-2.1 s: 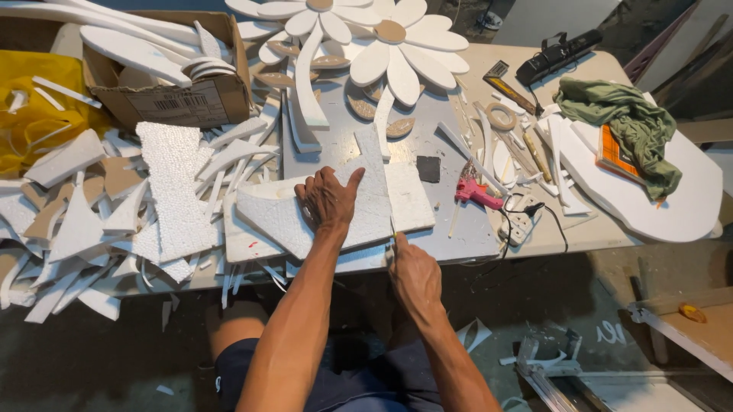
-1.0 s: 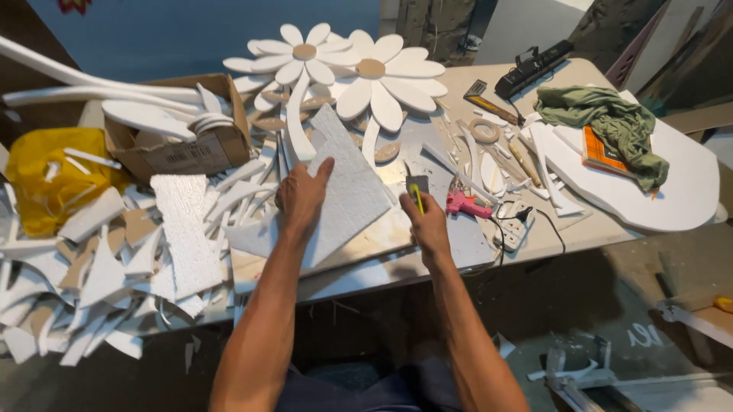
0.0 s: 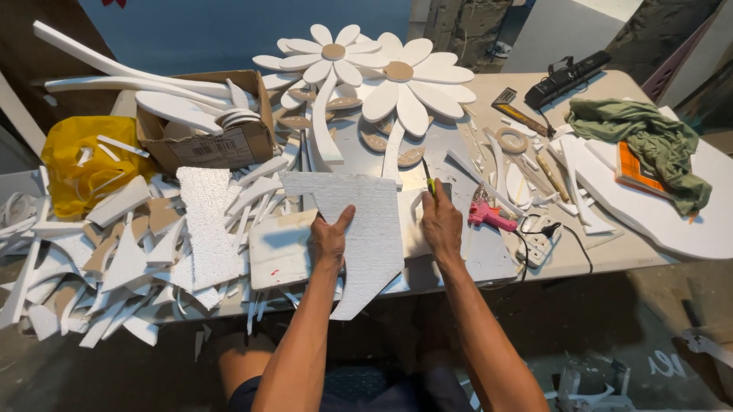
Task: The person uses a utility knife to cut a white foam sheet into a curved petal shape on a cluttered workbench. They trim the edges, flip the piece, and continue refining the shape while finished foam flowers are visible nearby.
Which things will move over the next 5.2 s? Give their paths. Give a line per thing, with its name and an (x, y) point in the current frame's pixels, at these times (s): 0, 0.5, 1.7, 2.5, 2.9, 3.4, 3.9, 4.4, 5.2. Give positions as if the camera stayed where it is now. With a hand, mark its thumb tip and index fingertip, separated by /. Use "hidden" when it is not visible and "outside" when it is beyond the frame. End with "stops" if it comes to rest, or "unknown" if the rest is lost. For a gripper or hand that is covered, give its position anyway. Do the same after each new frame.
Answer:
white foam sheet / petal piece: (364, 232) (363, 233) (365, 231) (364, 229) (363, 228) (362, 210) stops
yellow utility knife: (432, 187) (400, 196) (397, 190) (392, 200) (394, 201) (394, 182) (394, 187) (397, 193) (400, 198)
left hand: (355, 209)/(341, 212) (356, 210)/(341, 210) (354, 213)/(341, 213) (355, 214)/(343, 217) (360, 200)/(344, 199) (370, 199)/(352, 204) (370, 204)/(352, 207) (370, 207)/(354, 213) (373, 206)/(358, 214)
right hand: (427, 195)/(433, 185) (401, 211)/(400, 197) (398, 199)/(399, 191) (394, 212)/(393, 207) (397, 212)/(397, 204) (397, 192)/(397, 186) (401, 200)/(399, 191) (405, 207)/(401, 197) (407, 210)/(406, 206)

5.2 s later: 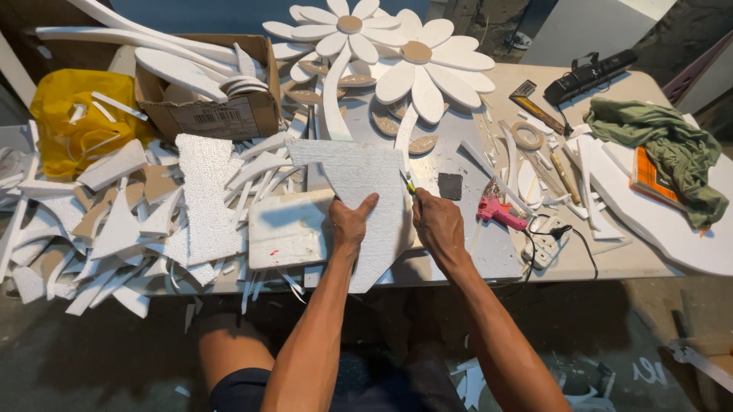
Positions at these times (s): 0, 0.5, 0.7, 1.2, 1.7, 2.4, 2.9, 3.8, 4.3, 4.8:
white foam sheet / petal piece: (372, 200) (372, 199) (373, 200) (371, 199) (369, 201) (366, 201) (341, 176) stops
yellow utility knife: (411, 189) (410, 193) (412, 196) (413, 206) (411, 207) (409, 224) (394, 191) (401, 218) (397, 231) (390, 242)
left hand: (382, 194)/(365, 201) (379, 192)/(361, 196) (379, 195)/(361, 198) (375, 198)/(357, 200) (378, 196)/(358, 197) (373, 199)/(354, 199) (378, 175)/(348, 185) (369, 189)/(355, 202) stops
right hand: (418, 201)/(417, 197) (417, 203)/(416, 208) (417, 203)/(423, 221) (418, 215)/(420, 217) (414, 216)/(416, 211) (415, 238)/(416, 232) (402, 207)/(400, 198) (405, 229)/(406, 223) (398, 242)/(400, 236) (390, 252)/(393, 247)

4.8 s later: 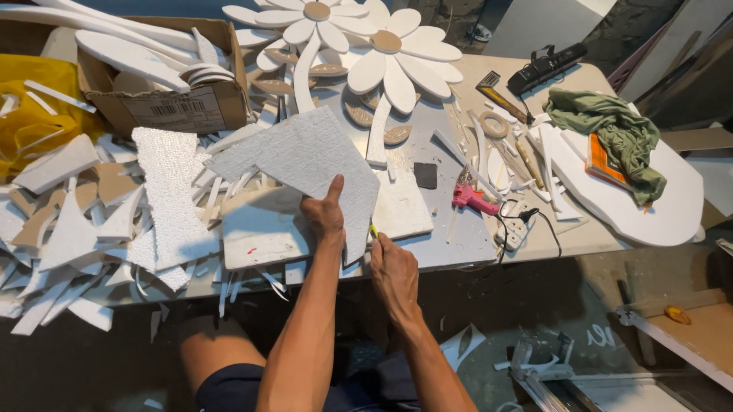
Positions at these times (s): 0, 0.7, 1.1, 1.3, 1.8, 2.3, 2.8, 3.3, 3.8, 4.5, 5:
white foam sheet / petal piece: (321, 167) (309, 159) (291, 123) (324, 153) (285, 172) (292, 176) (289, 177) (293, 172) (278, 174) (347, 229) (336, 245)
yellow utility knife: (374, 232) (375, 228) (411, 212) (417, 188) (421, 183) (386, 202) (380, 206) (378, 210) (411, 230) (418, 161) (385, 155)
left hand: (350, 175)/(334, 189) (330, 165)/(313, 203) (314, 132)/(294, 133) (353, 163)/(333, 160) (318, 178)/(308, 198) (330, 192)/(320, 191) (325, 197)/(313, 192) (326, 192)/(315, 188) (304, 171)/(299, 175) (352, 177)/(343, 180) (351, 197)/(338, 188)
right hand: (376, 242)/(377, 237) (376, 244)/(377, 230) (415, 225)/(412, 222) (407, 179)/(405, 185) (412, 191)/(410, 187) (389, 216)/(388, 196) (389, 221)/(382, 207) (381, 236)/(381, 208) (416, 249)/(410, 227) (411, 166)/(416, 159) (385, 163)/(379, 155)

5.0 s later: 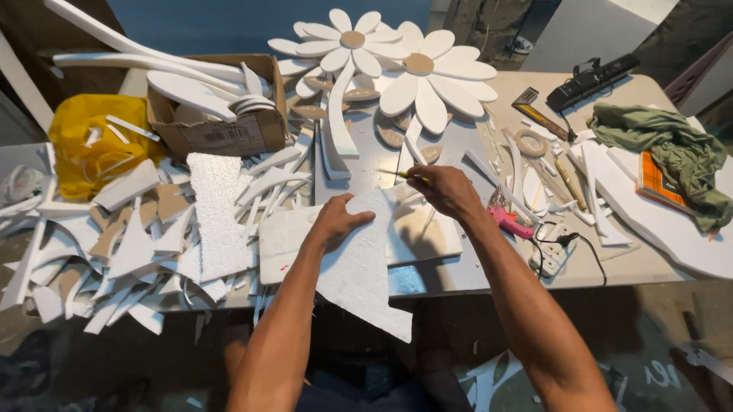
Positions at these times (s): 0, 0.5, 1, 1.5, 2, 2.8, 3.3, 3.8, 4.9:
white foam sheet / petal piece: (361, 261) (361, 260) (363, 260) (372, 262) (373, 260) (377, 260) (380, 257) (381, 257) (378, 250)
yellow utility knife: (410, 175) (394, 184) (396, 185) (396, 186) (398, 188) (392, 198) (390, 203) (390, 212) (388, 214)
right hand: (410, 182)/(405, 175) (403, 186)/(413, 193) (412, 182)/(416, 189) (416, 188)/(419, 194) (407, 191)/(414, 197) (404, 201)/(408, 210) (403, 208)/(411, 217) (401, 223)/(402, 230) (399, 222)/(396, 229)

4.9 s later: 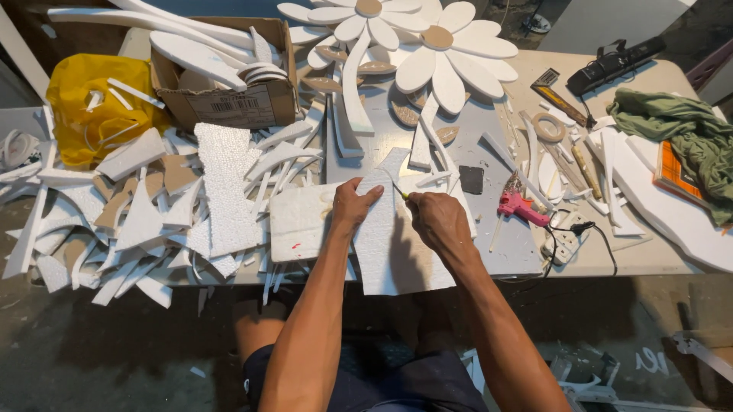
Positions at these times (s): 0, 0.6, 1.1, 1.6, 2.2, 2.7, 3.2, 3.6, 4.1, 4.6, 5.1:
white foam sheet / petal piece: (389, 232) (388, 229) (380, 202) (375, 200) (376, 197) (379, 161) (376, 161) (375, 159) (373, 164) (372, 164) (360, 168)
yellow utility knife: (404, 196) (402, 199) (401, 183) (394, 187) (399, 213) (398, 180) (398, 197) (395, 195) (395, 225) (397, 234) (443, 241)
left hand: (386, 190)/(376, 187) (384, 188)/(373, 186) (383, 179)/(365, 183) (379, 177)/(362, 182) (374, 178)/(359, 181) (381, 185)/(365, 187) (376, 187)/(361, 192) (375, 188)/(361, 192) (376, 186)/(360, 192) (375, 183)/(360, 188) (363, 180)/(358, 175)
right hand: (415, 205)/(411, 212) (413, 210)/(407, 214) (406, 193)/(400, 191) (399, 198)/(399, 202) (402, 225)/(402, 227) (399, 190)/(395, 189) (399, 211)/(399, 211) (397, 208)/(397, 209) (400, 238)/(397, 235) (401, 245)/(399, 242) (444, 254)/(441, 246)

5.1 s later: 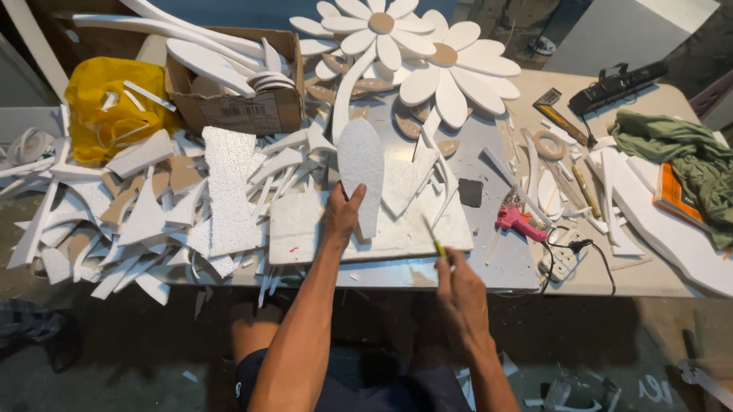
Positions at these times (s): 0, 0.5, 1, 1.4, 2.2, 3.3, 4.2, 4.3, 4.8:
white foam sheet / petal piece: (361, 174) (379, 183) (380, 186) (390, 191) (402, 185) (358, 190) (342, 183) (343, 181) (361, 188)
yellow utility knife: (440, 248) (410, 191) (408, 186) (419, 193) (431, 191) (439, 191) stops
thin curved foam strip: (438, 158) (438, 158) (438, 158) (438, 158) (438, 158) (452, 138) (445, 133) stops
left hand: (363, 185)/(359, 180) (371, 192)/(355, 171) (375, 199)/(373, 198) (378, 197)/(374, 199) (333, 194)/(325, 182) (352, 186)/(349, 183) (340, 183)/(324, 187) (342, 182)/(323, 179) (358, 187)/(334, 165)
right hand: (439, 261)/(437, 253) (388, 188)/(395, 192) (386, 191)/(394, 189) (398, 195)/(403, 197) (412, 193)/(414, 199) (462, 172)/(457, 173) (363, 226)/(370, 207) (363, 226)/(370, 205) (359, 138)/(349, 122)

